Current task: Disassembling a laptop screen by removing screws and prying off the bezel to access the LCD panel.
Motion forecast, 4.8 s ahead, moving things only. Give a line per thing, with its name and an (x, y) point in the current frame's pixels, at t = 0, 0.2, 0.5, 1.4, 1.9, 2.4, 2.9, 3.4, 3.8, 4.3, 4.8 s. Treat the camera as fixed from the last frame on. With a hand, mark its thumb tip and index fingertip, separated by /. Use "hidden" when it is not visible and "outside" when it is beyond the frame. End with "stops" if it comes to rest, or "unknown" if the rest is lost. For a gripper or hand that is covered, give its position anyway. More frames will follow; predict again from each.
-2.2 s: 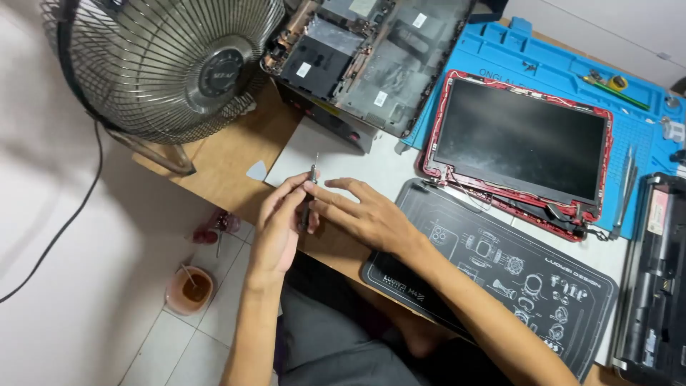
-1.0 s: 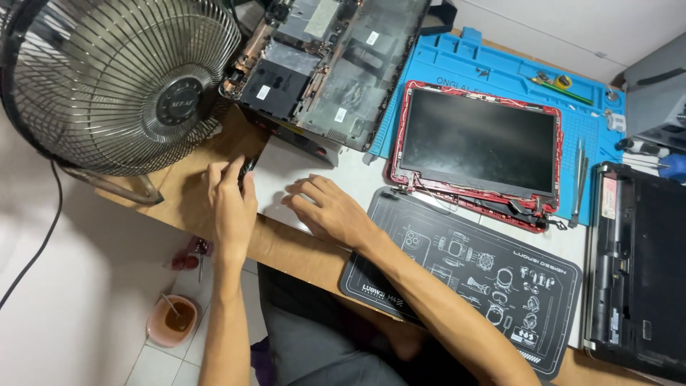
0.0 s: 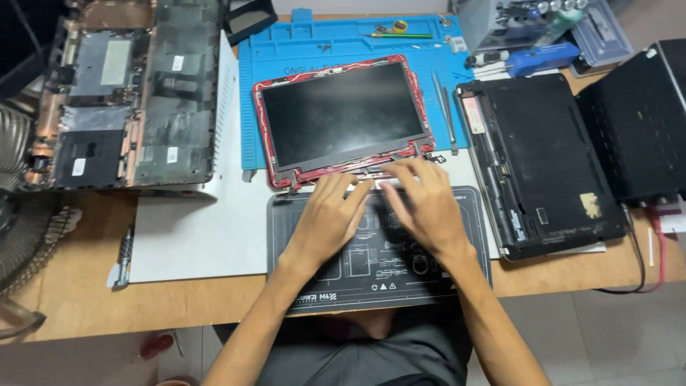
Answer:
laptop bottom case with copper lining: (131, 94) (131, 94) (131, 94) (131, 94) (131, 94) (146, 97) (161, 94) (162, 81) (157, 87) (138, 100) (131, 102)
black Acer screen bezel: hidden hidden hidden hidden hidden hidden hidden (202, 178) (249, 188) (297, 63) (303, 77)
left hand: (365, 197)/(371, 185) (396, 195)/(404, 181) (448, 185)/(454, 172) (248, 183)/(268, 175) (195, 188)/(204, 182) (191, 185)/(197, 172) (206, 172)/(205, 158) (238, 177)/(237, 155) (289, 192)/(294, 165) (347, 205)/(357, 201) (352, 208)/(369, 211)
right hand: (383, 185)/(381, 170) (457, 179)/(470, 163) (495, 180)/(514, 170) (270, 141)/(270, 118) (199, 129)/(211, 120) (232, 119)/(233, 112) (261, 108)/(259, 100) (265, 99)/(263, 92) (262, 101)/(258, 94) (222, 121)/(226, 115) (208, 130)/(210, 125)

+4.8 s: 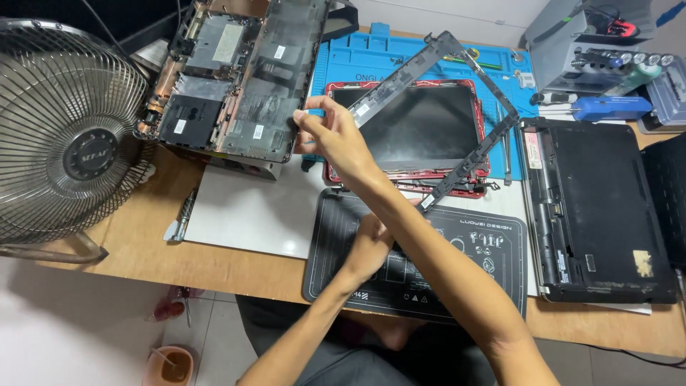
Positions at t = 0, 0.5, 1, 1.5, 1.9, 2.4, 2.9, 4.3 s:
black Acer screen bezel: (394, 81) (393, 87) (376, 73) (385, 33) (460, 76) (448, 106) (441, 104) (412, 151)
left hand: (412, 210)/(426, 217) (407, 217)/(421, 209) (397, 200)/(408, 197) (381, 169)/(404, 155) (370, 160)/(403, 159) (342, 118)/(378, 123) (348, 118)/(342, 83) (327, 138)/(331, 130)
right hand: (296, 113)/(295, 110) (282, 121)/(285, 107) (418, 92)/(411, 62) (519, 120)/(562, 103) (553, 117)/(582, 98) (575, 128)/(573, 125) (567, 124)/(550, 126) (500, 130)/(510, 110)

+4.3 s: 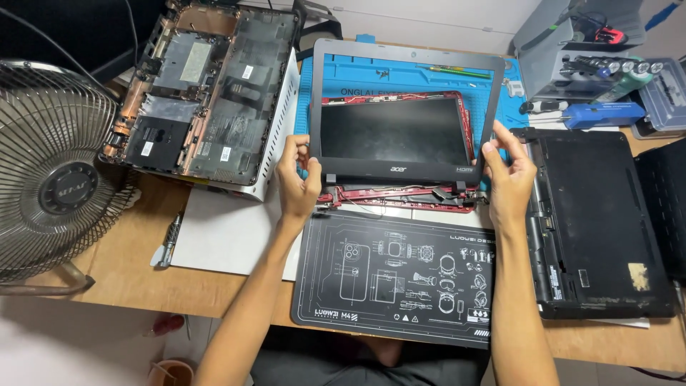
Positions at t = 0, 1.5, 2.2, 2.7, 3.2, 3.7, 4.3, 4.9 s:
left hand: (310, 160)/(314, 152) (315, 146)/(315, 161) (317, 150)/(316, 137) (314, 155)/(315, 152) (321, 146)/(315, 125) (324, 151)/(322, 132) (338, 202)/(344, 187) (331, 198)/(341, 183)
right hand: (487, 144)/(497, 124) (488, 150)/(492, 130) (487, 149)/(492, 131) (489, 147)/(491, 133) (483, 148)/(487, 132) (463, 155)/(461, 143) (357, 213)/(357, 201) (358, 199)/(350, 193)

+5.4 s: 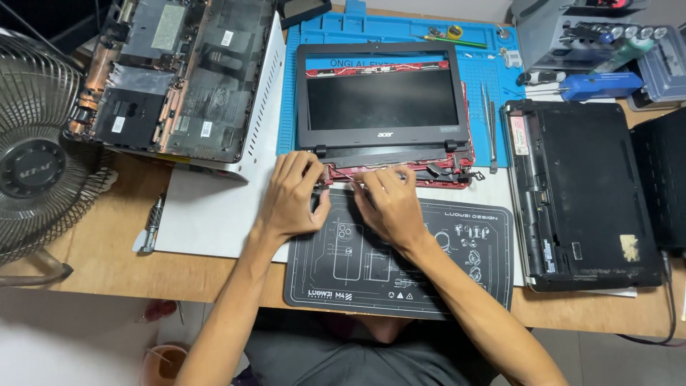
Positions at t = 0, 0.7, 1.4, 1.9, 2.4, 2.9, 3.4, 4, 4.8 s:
left hand: (323, 190)/(321, 180) (320, 187)/(324, 168) (322, 188)/(328, 174) (323, 187)/(324, 181) (323, 184)/(327, 182) (323, 185)/(328, 179) (324, 185)/(326, 180) (326, 179)/(325, 161) (313, 158)/(311, 137)
right hand: (356, 185)/(353, 178) (347, 183)/(344, 173) (341, 179)/(336, 176) (343, 180)/(339, 178) (346, 176)/(343, 173) (337, 179)/(339, 176) (341, 193)/(343, 191) (424, 134)/(418, 133) (444, 176)/(448, 170)

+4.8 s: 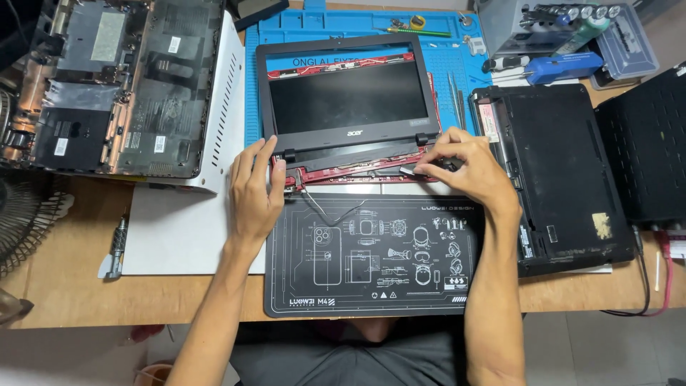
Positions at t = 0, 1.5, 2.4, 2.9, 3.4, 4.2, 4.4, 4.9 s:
black Acer screen bezel: (355, 134) (357, 135) (364, 150) (363, 157) (364, 158) (362, 157) (358, 151) (364, 142)
left hand: (280, 163)/(277, 141) (265, 157)/(277, 146) (267, 159)/(274, 148) (268, 164)/(279, 156) (293, 175)/(300, 173) (296, 185)/(305, 178) (296, 177)/(299, 170) (306, 174)/(305, 167)
right hand: (417, 170)/(419, 163) (436, 123)/(440, 110) (448, 127)/(454, 108) (437, 131)/(446, 124) (436, 130)/(447, 121) (397, 139)/(395, 134) (358, 170)/(358, 154) (361, 150)/(351, 150)

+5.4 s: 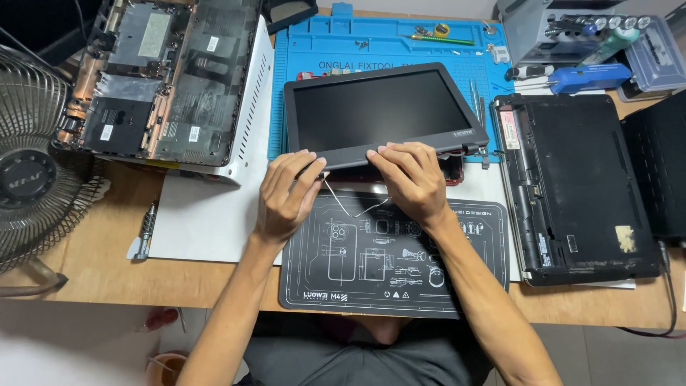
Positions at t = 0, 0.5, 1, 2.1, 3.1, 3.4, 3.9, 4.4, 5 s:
black Acer screen bezel: (390, 149) (394, 152) (392, 150) (399, 147) (403, 145) (408, 136) (421, 123) (430, 114) (429, 114)
LCD panel in red laptop lid: (382, 112) (389, 112) (386, 112) (384, 110) (388, 109) (391, 106) (402, 101) (406, 97) (400, 93)
left hand: (323, 172)/(324, 162) (331, 176)/(332, 169) (334, 177)/(334, 168) (339, 180)/(338, 170) (289, 155)/(295, 166) (303, 152)/(324, 170) (331, 145)/(343, 143) (333, 138)/(343, 136) (334, 138)/(343, 139)
right hand: (379, 157)/(369, 155) (377, 165)/(358, 163) (364, 163)/(354, 157) (376, 163)/(358, 160) (380, 158)/(363, 159) (388, 149)/(374, 148) (377, 148)/(378, 134) (381, 144)/(388, 147) (385, 142)/(394, 147)

